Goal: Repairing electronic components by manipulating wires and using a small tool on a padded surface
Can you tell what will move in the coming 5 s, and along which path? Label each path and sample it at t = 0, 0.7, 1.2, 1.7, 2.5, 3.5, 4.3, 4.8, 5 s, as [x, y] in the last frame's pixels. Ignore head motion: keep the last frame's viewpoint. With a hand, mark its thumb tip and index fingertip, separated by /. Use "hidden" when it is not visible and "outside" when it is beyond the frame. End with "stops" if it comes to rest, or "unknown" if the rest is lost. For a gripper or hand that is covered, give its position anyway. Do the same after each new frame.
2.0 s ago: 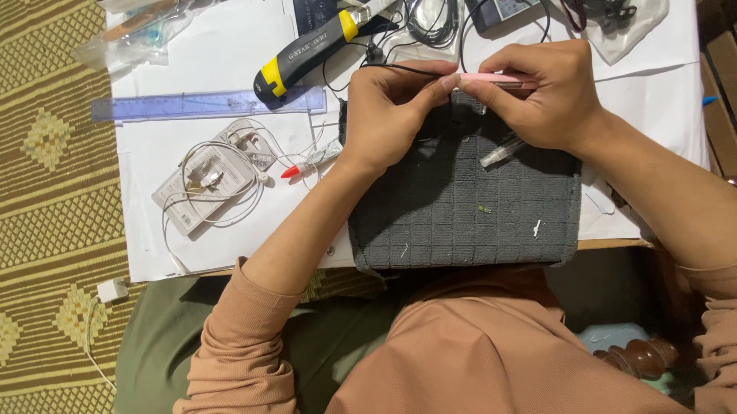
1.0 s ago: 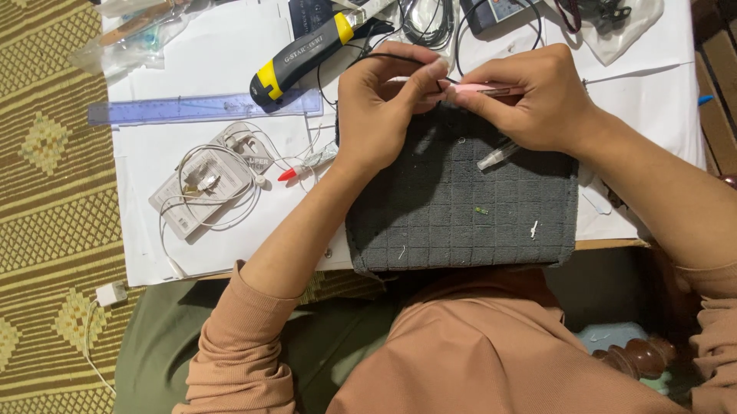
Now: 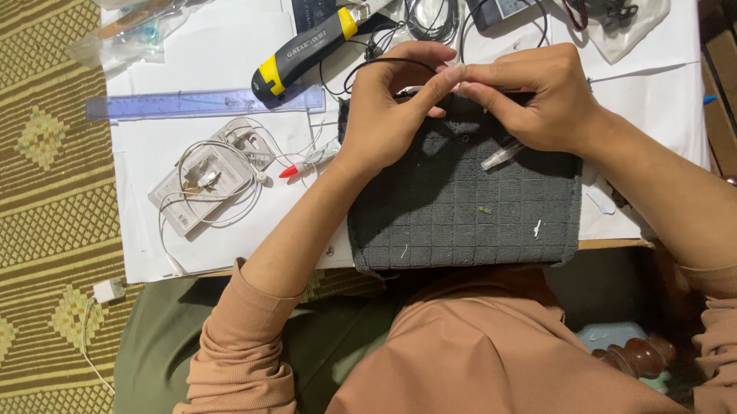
pink pen-style craft knife: [463, 87] [490, 83] [454, 116] [457, 126] [458, 125] [459, 128] [457, 129] stops
thin black cable: [438, 71] [453, 90] [424, 121] [428, 123] [423, 116] [420, 129] stops
left hand: [457, 79]/[455, 59] [447, 104]/[455, 81] [411, 142]/[428, 123] [420, 162]/[435, 136] [410, 160]/[417, 128] [417, 154]/[423, 108] [426, 164]/[428, 144] [423, 154]/[424, 144] [426, 154]/[420, 148]
right hand: [468, 87]/[453, 82] [469, 92]/[470, 84] [448, 122]/[454, 120] [448, 131]/[461, 129] [448, 131]/[460, 128] [451, 132]/[460, 135] [449, 138]/[459, 136] stops

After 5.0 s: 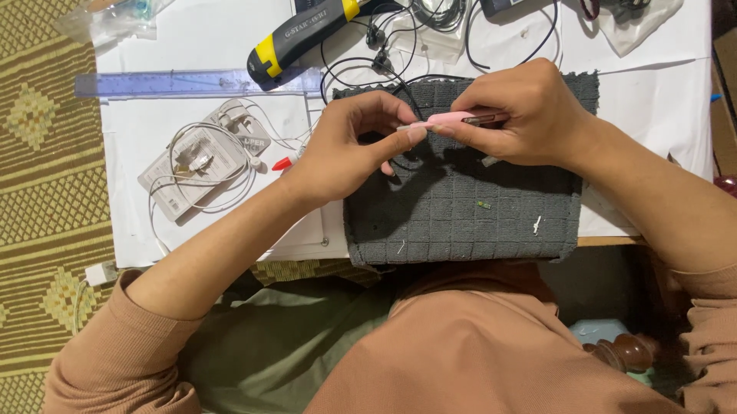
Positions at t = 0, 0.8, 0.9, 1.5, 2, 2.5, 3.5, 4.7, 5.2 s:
pink pen-style craft knife: [453, 117] [462, 90] [465, 76] [456, 99] [450, 103] [453, 115] [460, 126] [465, 130] [460, 125]
thin black cable: [419, 113] [427, 79] [434, 76] [422, 94] [413, 102] [400, 94] [410, 125] [420, 124] [420, 118]
left hand: [422, 139]/[416, 132] [437, 128]/[438, 48] [443, 109]/[446, 41] [425, 119]/[400, 73] [411, 129]/[388, 88] [416, 127]/[378, 83] [405, 123]/[393, 110] [400, 122]/[396, 110] [417, 125]/[417, 114]
right hand: [442, 126]/[459, 124] [451, 95]/[463, 105] [459, 74]/[470, 95] [445, 103]/[461, 104] [437, 111]/[450, 107] [441, 124]/[462, 125] [448, 141]/[474, 134] [450, 152]/[488, 141] [443, 140]/[481, 136]

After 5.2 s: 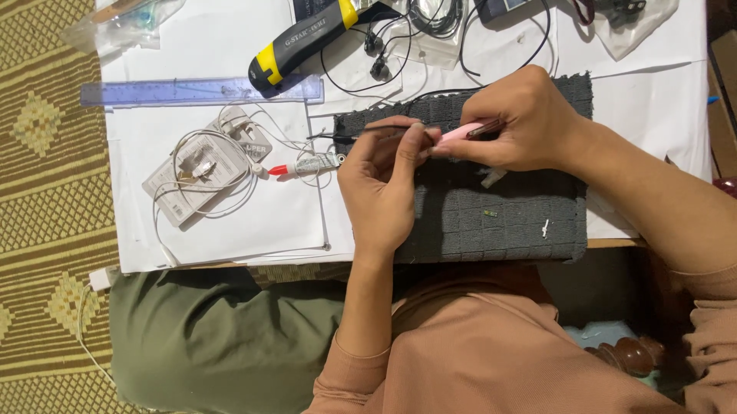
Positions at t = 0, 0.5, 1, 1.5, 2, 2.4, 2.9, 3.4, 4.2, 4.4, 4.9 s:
thin black cable: [419, 128] [414, 137] [413, 142] [412, 140] [413, 141] [414, 137] [425, 143] [435, 146] [426, 112] [426, 116] [430, 126]
left hand: [417, 135]/[416, 124] [406, 132]/[413, 126] [404, 134]/[406, 128] [402, 135]/[409, 129] [407, 140]/[410, 137] [425, 143]/[420, 127] [433, 153]/[432, 136] [442, 152]/[441, 144] [424, 140]/[418, 106] [419, 141]/[420, 109] [425, 145]/[424, 129]
right hand: [442, 148]/[480, 144] [442, 146]/[477, 143] [446, 150]/[478, 144] [439, 148]/[481, 144] [440, 145]/[481, 144] [442, 145]/[433, 135] [449, 148]/[427, 136] [451, 144]/[416, 124] [451, 126]/[431, 113] [450, 132]/[432, 121] [446, 140]/[440, 139]

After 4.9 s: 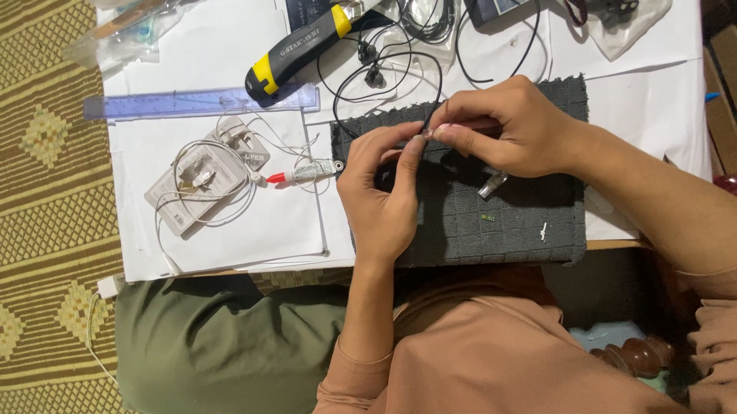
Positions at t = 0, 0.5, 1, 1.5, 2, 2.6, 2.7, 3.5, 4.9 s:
thin black cable: [426, 125] [428, 131] [419, 125] [407, 129] [406, 130] [403, 134] [404, 129] [420, 126] [427, 127]
right hand: [444, 139]/[437, 138] [444, 139]/[436, 138] [446, 143]/[443, 142] [442, 140]/[447, 131] [443, 137]/[447, 136] [442, 137]/[446, 136] [443, 127]/[448, 129] [443, 136]/[455, 131] [447, 135]/[457, 135]

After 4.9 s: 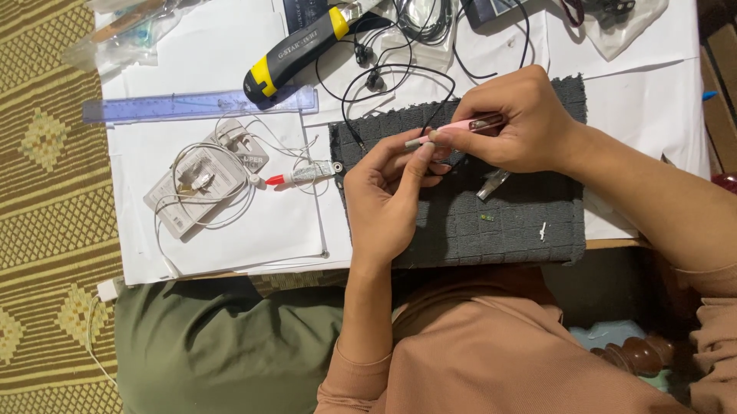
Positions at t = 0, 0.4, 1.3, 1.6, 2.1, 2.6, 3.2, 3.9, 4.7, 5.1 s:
pink pen-style craft knife: [457, 127] [456, 131] [457, 131] [455, 132] [456, 123] [461, 100] [456, 123] [465, 95] [455, 144] [455, 151]
thin black cable: [425, 128] [426, 130] [427, 131] [426, 131] [425, 124] [444, 112] [442, 141] [444, 101] [397, 144] [401, 146]
left hand: [427, 154]/[426, 133] [425, 150]/[430, 140] [424, 150]/[426, 141] [420, 150]/[426, 141] [430, 159]/[430, 128] [459, 186]/[440, 116] [444, 165]/[444, 135] [411, 156]/[414, 127] [390, 143]/[393, 138] [391, 143]/[397, 154]
right hand: [444, 135]/[455, 135] [443, 141]/[459, 140] [443, 141]/[454, 144] [441, 141]/[455, 145] [441, 132]/[457, 140] [450, 96]/[455, 119] [455, 123]/[480, 154] [446, 98]/[468, 120] [438, 154]/[467, 144] [442, 160]/[464, 146]

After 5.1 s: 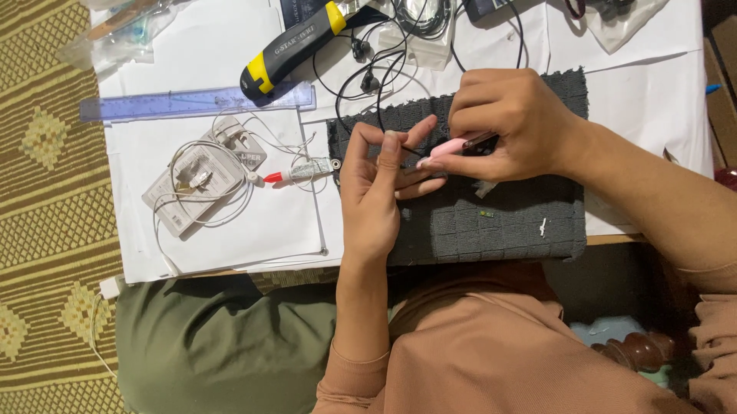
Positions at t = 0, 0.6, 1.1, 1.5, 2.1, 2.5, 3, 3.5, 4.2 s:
pink pen-style craft knife: [451, 146] [455, 127] [457, 128] [457, 136] [459, 135] [460, 136] [459, 137] [458, 128] [472, 108]
thin black cable: [396, 143] [387, 133] [389, 128] [408, 132] [413, 133] [413, 134] [420, 133] [397, 131] [393, 139]
left hand: [386, 139]/[392, 150] [385, 139]/[387, 149] [390, 136]/[406, 132] [408, 144]/[421, 141] [413, 145]/[426, 143] [415, 145]/[426, 147] [422, 144]/[430, 139] [395, 141]/[410, 129] [343, 148]/[359, 141]
right hand: [438, 156]/[461, 141] [433, 134]/[473, 127] [435, 141]/[468, 126] [440, 148]/[468, 131] [439, 151]/[464, 135] [445, 152]/[466, 140] [444, 154]/[464, 141] [439, 142]/[471, 131] [449, 126]/[479, 114]

